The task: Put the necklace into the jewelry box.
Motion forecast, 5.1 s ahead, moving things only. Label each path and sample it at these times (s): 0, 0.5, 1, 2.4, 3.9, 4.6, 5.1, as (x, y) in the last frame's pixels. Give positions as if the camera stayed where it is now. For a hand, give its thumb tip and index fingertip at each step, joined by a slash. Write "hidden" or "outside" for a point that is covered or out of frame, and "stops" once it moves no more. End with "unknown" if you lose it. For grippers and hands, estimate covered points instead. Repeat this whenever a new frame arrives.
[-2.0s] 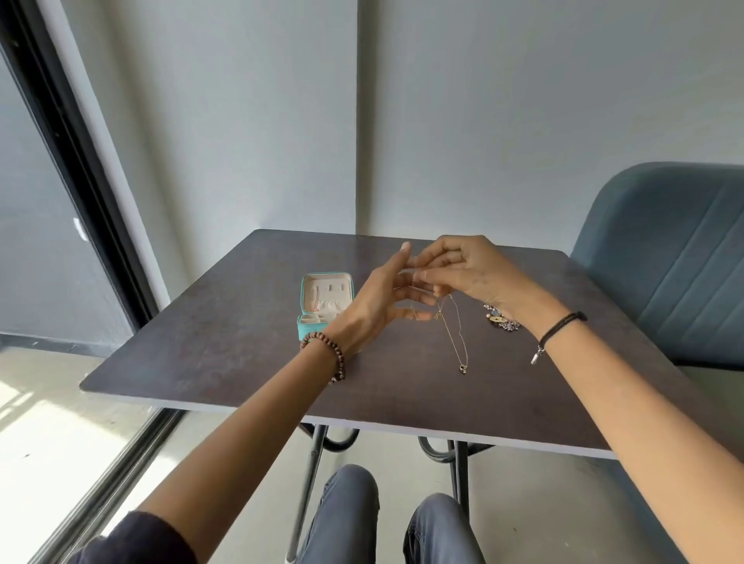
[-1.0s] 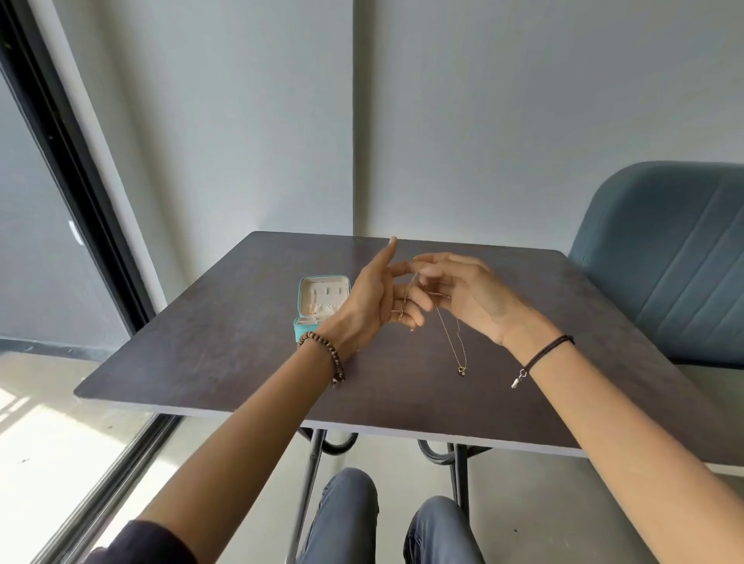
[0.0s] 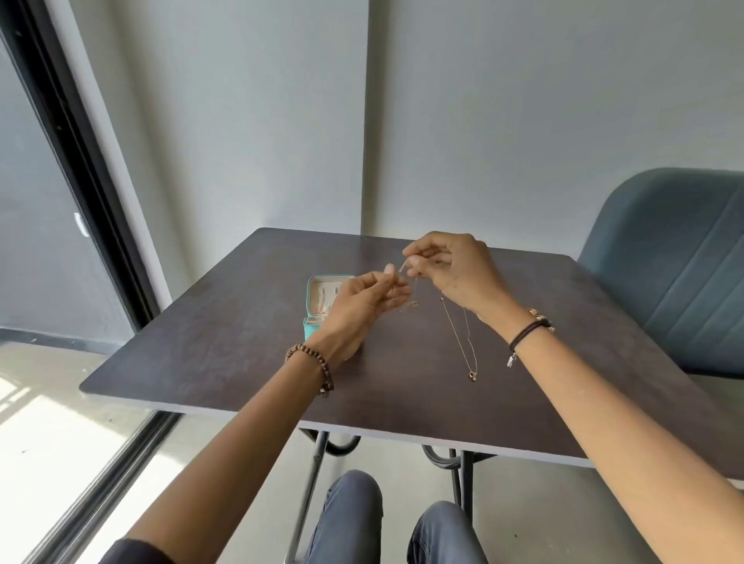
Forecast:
teal jewelry box: (328, 309) (335, 312) (338, 317) stops
thin gold necklace with gold pendant: (410, 285) (392, 281) (370, 280) (341, 298) stops
left hand: (396, 269)/(406, 286) (310, 284)/(309, 277) (308, 297)/(311, 301) (314, 295)/(318, 294) stops
right hand: (413, 262)/(409, 257) (396, 253)/(390, 250) (376, 250)/(371, 247) (343, 275)/(336, 272) (343, 270)/(346, 255) (335, 294)/(349, 303) (340, 306)/(349, 299)

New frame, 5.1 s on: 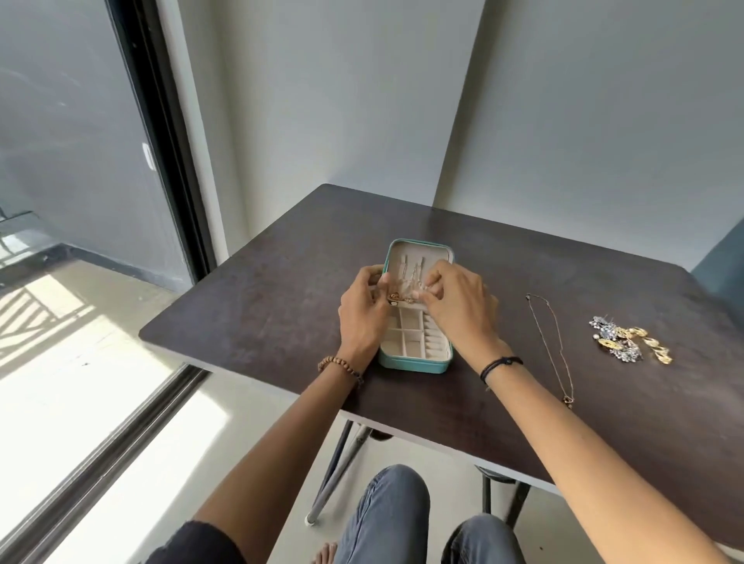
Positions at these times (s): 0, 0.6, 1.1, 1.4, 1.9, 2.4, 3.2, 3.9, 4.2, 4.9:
thin gold necklace with dark pendant: (552, 351) (552, 351) (552, 351) (552, 351) (552, 351) (552, 351) (546, 362) (557, 356) (568, 364) (575, 335)
left hand: (385, 275)/(389, 271) (387, 275)/(387, 275) (388, 274)/(388, 274) (387, 282)/(377, 274) (408, 289)/(415, 276) (524, 290)/(534, 292) (539, 294)/(523, 284) (550, 299)/(557, 292) (564, 293)/(577, 288) (595, 250)/(588, 297)
right hand: (416, 290)/(429, 284) (424, 298)/(406, 289) (430, 303)/(419, 296) (428, 310)/(425, 307) (435, 306)/(432, 299) (529, 303)/(530, 305) (543, 296)/(542, 297) (569, 306)/(567, 298) (578, 301)/(575, 291) (665, 251)/(653, 262)

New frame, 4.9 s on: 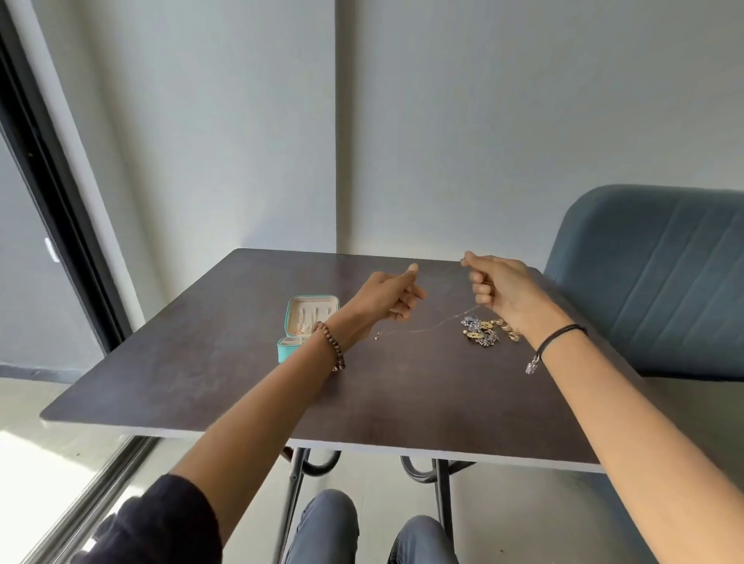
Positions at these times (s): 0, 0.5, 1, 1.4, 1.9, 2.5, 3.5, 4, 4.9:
thin gold necklace with dark pendant: (421, 328) (424, 323) (414, 314) (401, 317) (418, 334) (401, 317) (379, 306) (358, 307) (334, 305)
left hand: (417, 263)/(424, 298) (425, 254)/(429, 269) (398, 222)/(407, 221) (385, 240)/(393, 242) (417, 254)/(435, 291) (405, 246)/(431, 273) (376, 273)/(376, 291) (309, 275)/(314, 288) (282, 310)/(288, 327)
right hand: (464, 256)/(462, 265) (452, 279)/(449, 289) (425, 322)/(428, 328) (426, 321)/(423, 322) (424, 272)/(426, 273) (424, 281)/(421, 273) (384, 269)/(387, 285) (340, 266)/(346, 282) (325, 261)/(330, 277)

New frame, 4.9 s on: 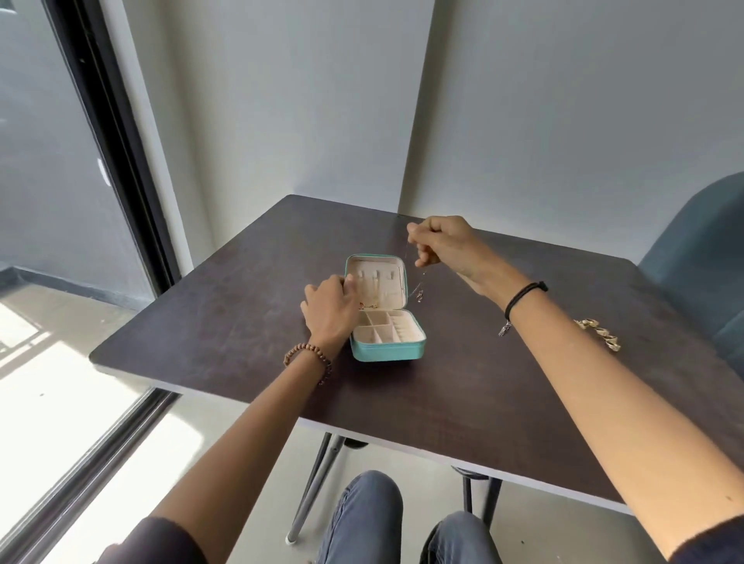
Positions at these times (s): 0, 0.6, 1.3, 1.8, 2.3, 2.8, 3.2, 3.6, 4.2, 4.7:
thin gold necklace with dark pendant: (420, 284) (409, 284) (406, 286) stops
left hand: (345, 275)/(348, 295) (366, 269)/(369, 277) stops
right hand: (408, 227)/(412, 247) (402, 235)/(403, 253) (404, 243)/(404, 261) (404, 250)/(405, 270) (400, 266)/(410, 277) (404, 274)/(413, 282) (407, 268)/(416, 271) (406, 268)/(417, 270) (404, 259)/(422, 261) (402, 300)/(422, 287)

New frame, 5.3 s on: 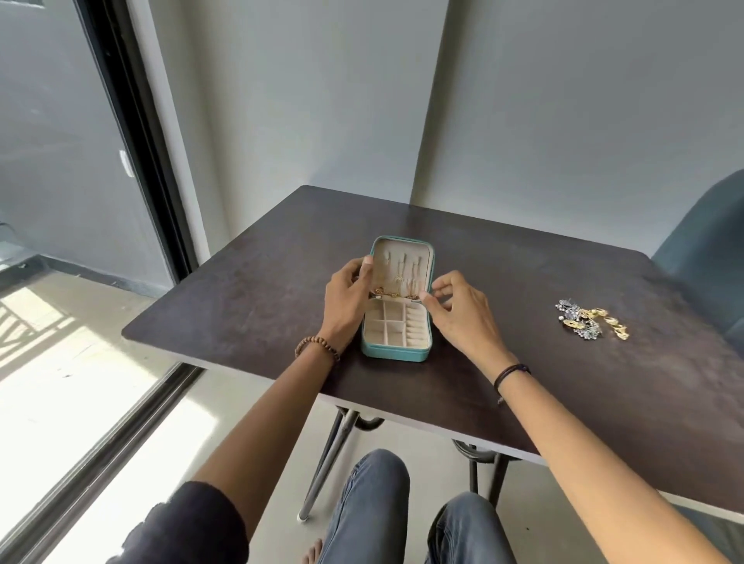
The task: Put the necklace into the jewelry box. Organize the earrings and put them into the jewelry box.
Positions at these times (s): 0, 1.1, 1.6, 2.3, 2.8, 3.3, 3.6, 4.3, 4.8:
small gold earring: (623, 335) (623, 335) (623, 335) (623, 335) (623, 339) (628, 340) (619, 332) (479, 307) (438, 309)
left hand: (370, 257)/(379, 265) (415, 281)/(420, 274) (512, 291)/(517, 293) (612, 346)/(618, 322) (609, 347)/(609, 333) (615, 349)/(617, 338) (611, 335)/(612, 324) (394, 279)/(392, 271) (395, 290)/(374, 293)
right hand: (424, 293)/(435, 288) (436, 293)/(444, 291) (517, 298)/(521, 296) (620, 343)/(620, 331) (628, 343)/(620, 343) (638, 355)/(624, 346) (626, 343)/(619, 335) (478, 306)/(486, 304) (440, 313)/(441, 309)

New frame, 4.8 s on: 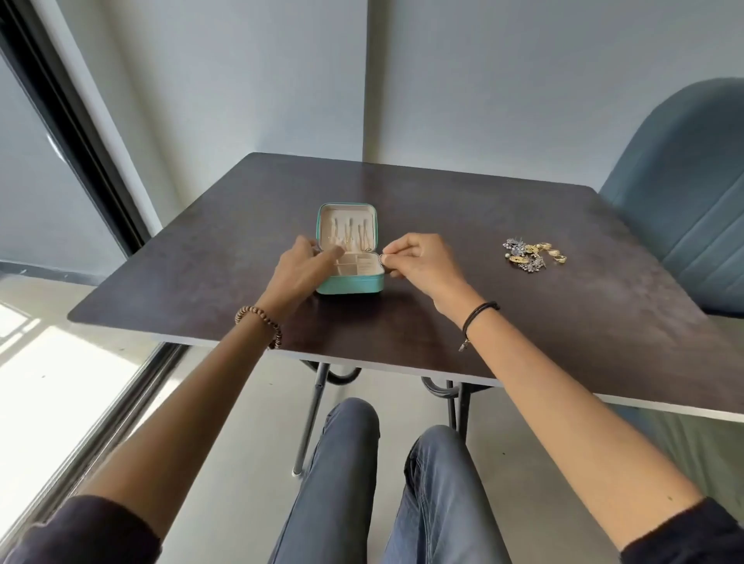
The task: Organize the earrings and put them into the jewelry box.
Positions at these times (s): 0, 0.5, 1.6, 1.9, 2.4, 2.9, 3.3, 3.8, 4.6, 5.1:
teal jewelry box: (349, 251) (403, 258) (413, 260) (414, 261) (413, 261) (412, 261) (412, 262) (412, 260) stops
small gold earring: (385, 258) (437, 273) (432, 267) (434, 265) (432, 270) (429, 276) (428, 275) (426, 271) (433, 273) (433, 273)
left hand: (341, 245)/(324, 251) (420, 302)/(379, 250) (420, 317)/(388, 247) (421, 318)/(389, 249) (421, 317)/(388, 248) (420, 316)/(387, 247) (420, 315)/(388, 248) (418, 315)/(387, 247) (424, 315)/(393, 247) (424, 315)/(393, 246)
right hand: (386, 262)/(387, 258) (437, 274)/(438, 271) (439, 269)/(435, 271) (444, 266)/(443, 270) (440, 275)/(438, 278) (442, 287)/(437, 285) (440, 283)/(436, 282) (438, 278)/(434, 275) (499, 264)/(494, 264) (551, 260)/(556, 274)

